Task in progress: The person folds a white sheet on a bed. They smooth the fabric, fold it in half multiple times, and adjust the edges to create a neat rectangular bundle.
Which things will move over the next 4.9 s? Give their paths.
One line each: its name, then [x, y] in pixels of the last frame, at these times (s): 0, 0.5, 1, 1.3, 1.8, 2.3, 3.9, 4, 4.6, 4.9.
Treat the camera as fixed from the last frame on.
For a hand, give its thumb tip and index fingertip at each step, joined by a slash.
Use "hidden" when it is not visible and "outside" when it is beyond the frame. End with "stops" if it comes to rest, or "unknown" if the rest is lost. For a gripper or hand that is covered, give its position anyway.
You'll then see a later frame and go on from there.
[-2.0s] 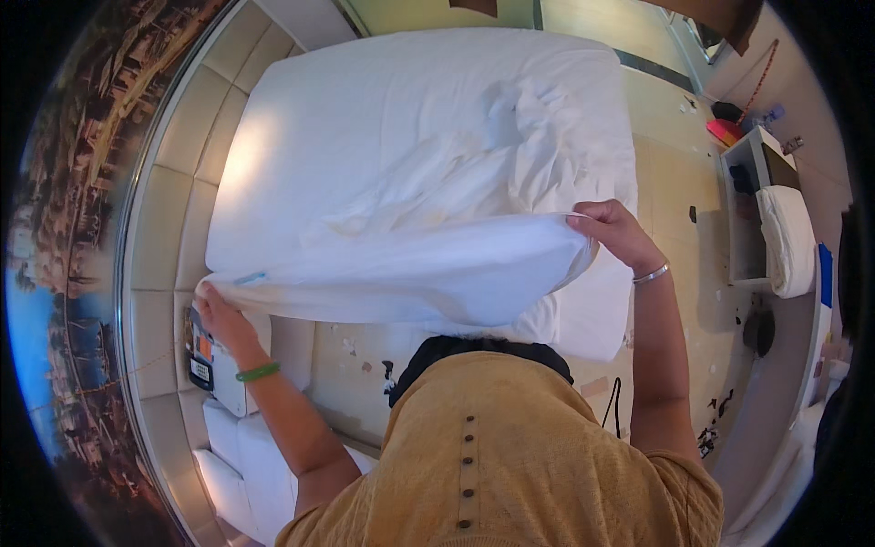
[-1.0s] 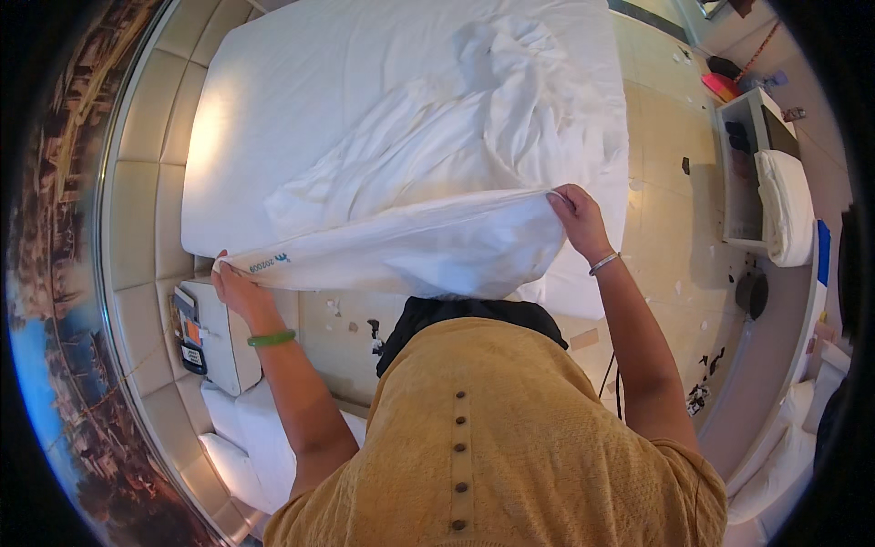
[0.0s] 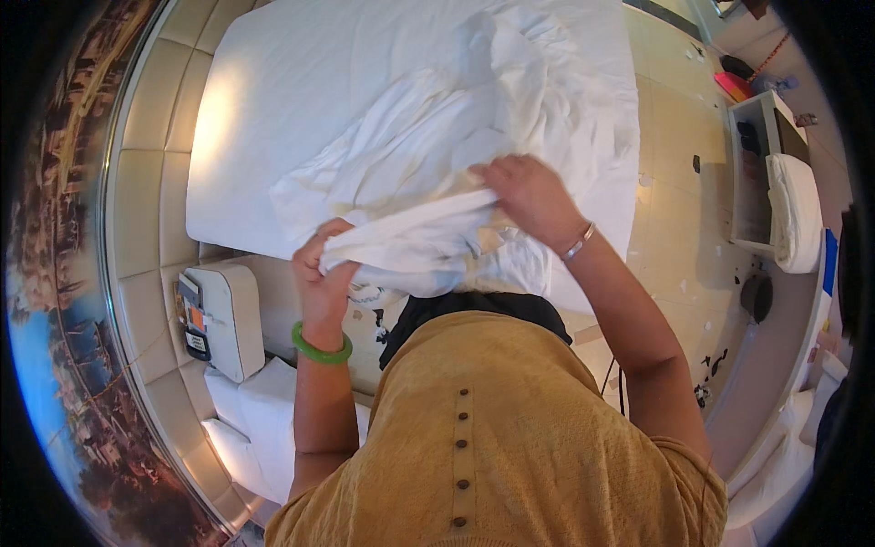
white sheet with teal print: [451, 178] [442, 180] [446, 174] [435, 169] [367, 133] [394, 187] [342, 165] [346, 177] [425, 168] [421, 176]
left hand: [356, 257]/[353, 237] [293, 239]/[298, 220] [302, 239]/[302, 223] [316, 265]/[307, 243] [188, 301]/[149, 275] [185, 243]/[197, 211] [102, 249]/[105, 258] [122, 239]/[119, 249] [387, 235]/[385, 218] [271, 204]/[262, 194]
right hand: [500, 199]/[480, 175] [491, 259]/[485, 247] [493, 239]/[495, 229] [476, 203]/[482, 190] [499, 1]/outside [451, 268]/[461, 258] [574, 30]/[609, 58] [551, 53]/[588, 82] [440, 263]/[464, 247] [517, 232]/[536, 216]

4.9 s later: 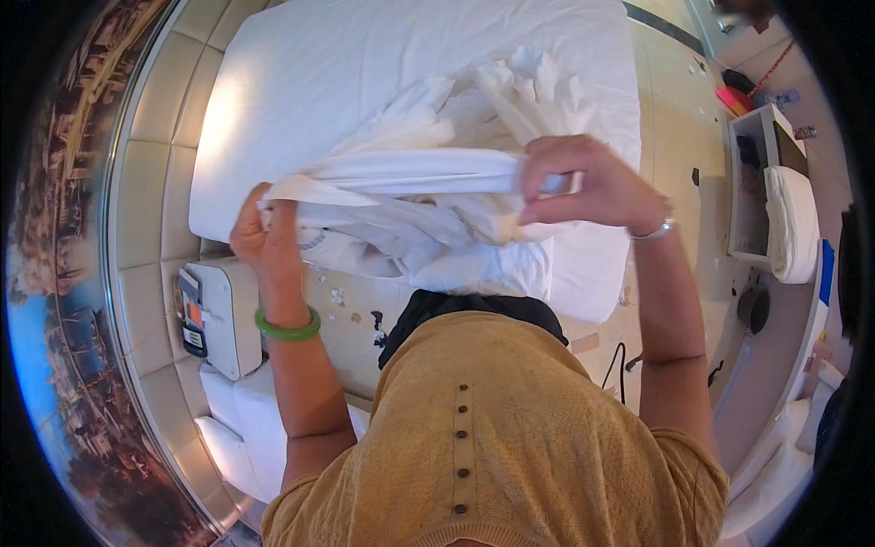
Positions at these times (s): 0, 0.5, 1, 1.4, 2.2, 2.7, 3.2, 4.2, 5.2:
white sheet with teal print: [437, 171] [427, 149] [408, 167] [360, 147] [383, 178] [363, 188] [249, 83] [492, 153] [426, 183]
left hand: [287, 193]/[279, 183] [224, 171]/[226, 161] [231, 188]/[229, 175] [166, 240]/[125, 247] [150, 237]/[147, 232] [164, 259]/[174, 254] unknown
right hand: [527, 225]/[544, 212] [624, 64]/[638, 61] [446, 231]/[457, 208] [454, 72]/[448, 49] [421, 228]/[425, 212] [467, 137]/[467, 123] unknown

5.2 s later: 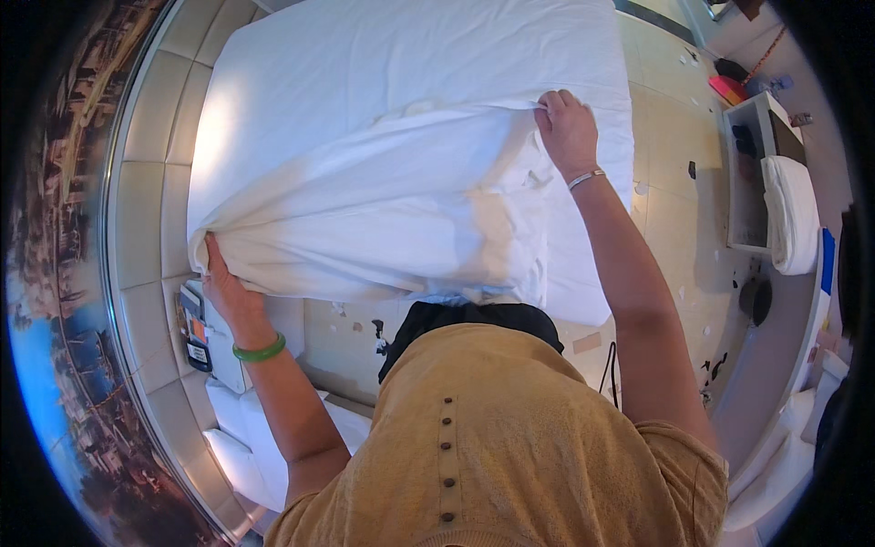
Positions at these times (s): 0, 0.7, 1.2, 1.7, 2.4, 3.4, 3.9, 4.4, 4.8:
white sheet with teal print: [410, 205] [413, 204] [390, 213] [139, 118] [390, 188] [365, 183] [379, 183] [376, 181] [371, 197]
left hand: [208, 234]/[215, 225] [240, 248]/[242, 244] [223, 255]/[222, 252] unknown
right hand: [542, 104]/[544, 104] [496, 182]/[502, 180] [482, 116]/[490, 106] unknown

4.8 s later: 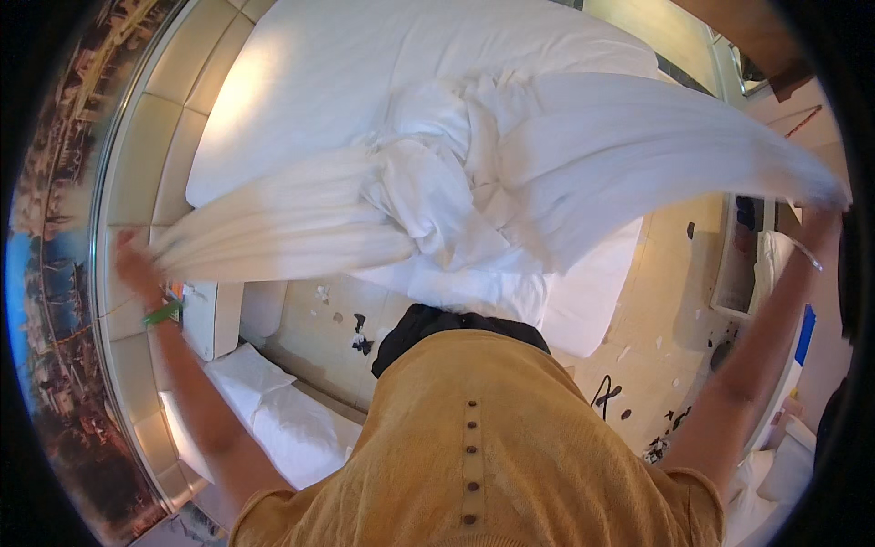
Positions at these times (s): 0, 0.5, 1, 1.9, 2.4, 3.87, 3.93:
white sheet with teal print: [458, 185] [476, 202] [482, 174] [555, 138] [447, 207] [392, 262] [393, 261]
left hand: [150, 230]/[147, 216] [213, 203]/[215, 193] [482, 251]/[487, 223] [62, 258]/[63, 244] [448, 161]/[468, 102] [394, 194]/[397, 172] [392, 205]/[395, 185]
right hand: [798, 188]/[803, 177] [709, 176]/[715, 166] [547, 226]/[543, 216] [808, 253]/[819, 244] [518, 157]/[503, 132] [343, 154]/[348, 114] [354, 156]/[360, 117]

